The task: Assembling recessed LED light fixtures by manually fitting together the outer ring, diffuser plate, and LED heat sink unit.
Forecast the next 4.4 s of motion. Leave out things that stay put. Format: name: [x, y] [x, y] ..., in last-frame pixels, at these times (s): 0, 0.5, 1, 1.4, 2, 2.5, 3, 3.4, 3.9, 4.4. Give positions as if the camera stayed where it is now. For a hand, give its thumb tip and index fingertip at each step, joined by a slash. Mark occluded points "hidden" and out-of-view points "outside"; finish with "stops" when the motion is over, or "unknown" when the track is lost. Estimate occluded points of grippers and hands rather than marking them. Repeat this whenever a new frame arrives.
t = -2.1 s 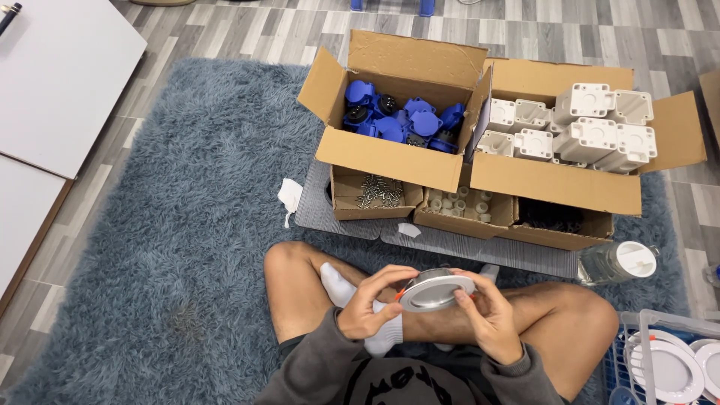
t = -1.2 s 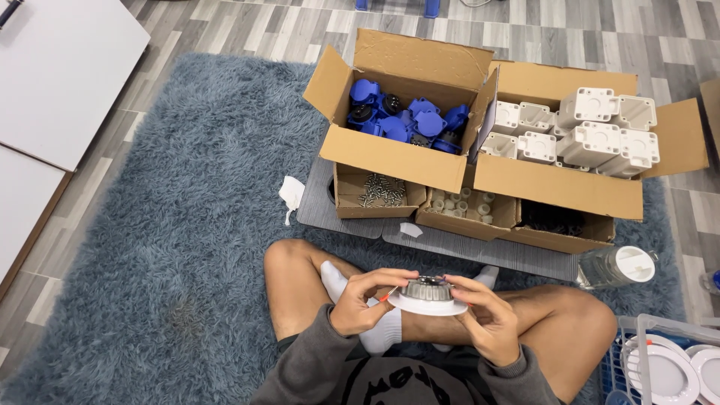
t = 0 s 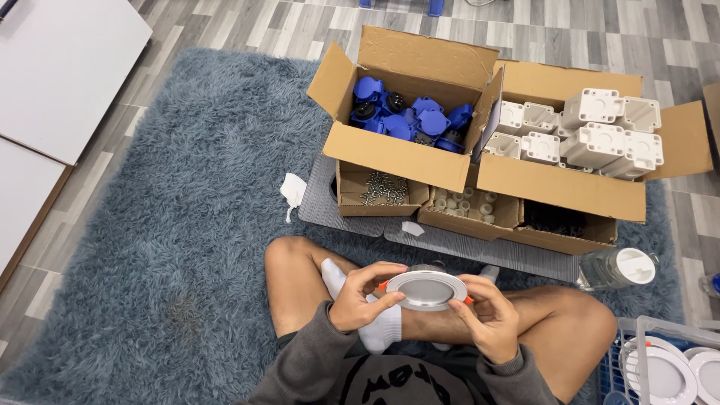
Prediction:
left hand: [400, 297]/[404, 271] [402, 298]/[406, 272] [400, 295]/[406, 271] [387, 277]/[411, 272] [396, 306]/[400, 260] [402, 308]/[410, 272] [396, 289]/[402, 260] [401, 296]/[403, 267] [393, 287]/[406, 263] [393, 311]/[403, 268]
right hand: [451, 307]/[459, 288] [452, 305]/[460, 278] [450, 308]/[457, 282] [452, 310]/[452, 294] [457, 318]/[449, 289] [437, 320]/[441, 289] [444, 324]/[421, 306] [437, 309]/[450, 261] [442, 300]/[441, 278] [452, 326]/[438, 291]

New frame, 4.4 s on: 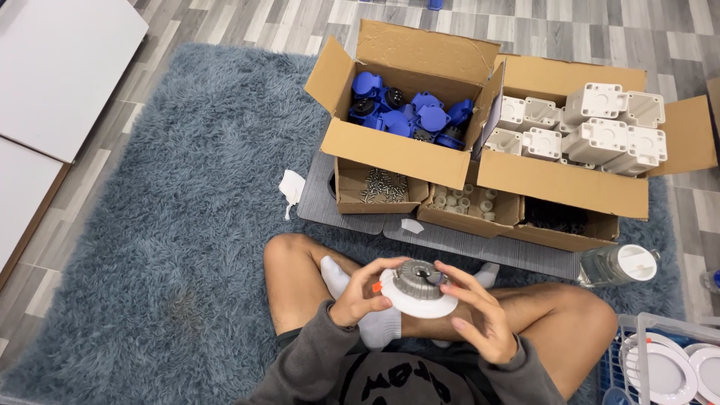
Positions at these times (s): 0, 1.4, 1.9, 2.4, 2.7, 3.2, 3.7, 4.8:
round white recessed LED light with orange clips: [419, 288] [420, 291] [418, 285] [427, 283] [427, 287] [431, 289] [436, 292] [470, 294]
left hand: [393, 306]/[403, 263] [398, 305]/[397, 279] [393, 302]/[395, 300] [395, 300]/[395, 253] [401, 297]/[408, 261] [403, 301]/[406, 270] [410, 301]/[414, 274] [415, 300]/[422, 277]
right hand: [453, 321]/[439, 287] [446, 318]/[440, 283] [463, 288]/[442, 265] [457, 302]/[455, 272] [455, 305]/[451, 279] [457, 306]/[457, 282] [457, 311]/[460, 284] [491, 313]/[496, 286]

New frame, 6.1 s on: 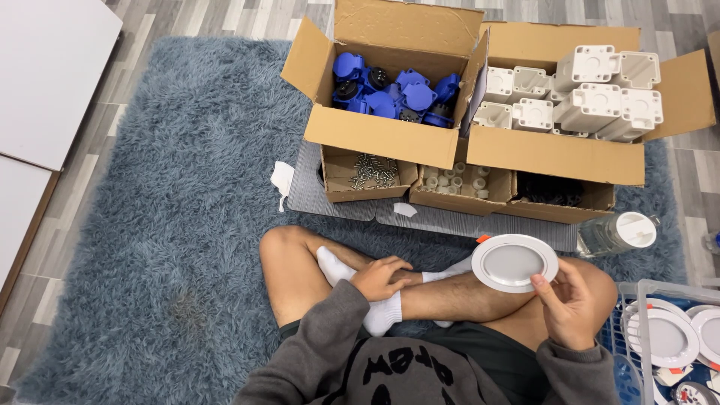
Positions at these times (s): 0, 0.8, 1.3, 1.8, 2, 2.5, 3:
round white recessed LED light with orange clips: [514, 263] outside outside [673, 346] [664, 343] [650, 331] [650, 331]
left hand: [405, 280]/[409, 267] [404, 291]/[410, 278] [404, 282]/[404, 269] [403, 289]/[403, 278] [399, 292]/[403, 281] [264, 243]/[269, 249] [270, 237]/[282, 242]
right hand: [537, 283]/[544, 257] outside outside [699, 370]/[707, 372] [709, 358]/[717, 363] [644, 301]/[651, 294] [511, 222]/[508, 210]

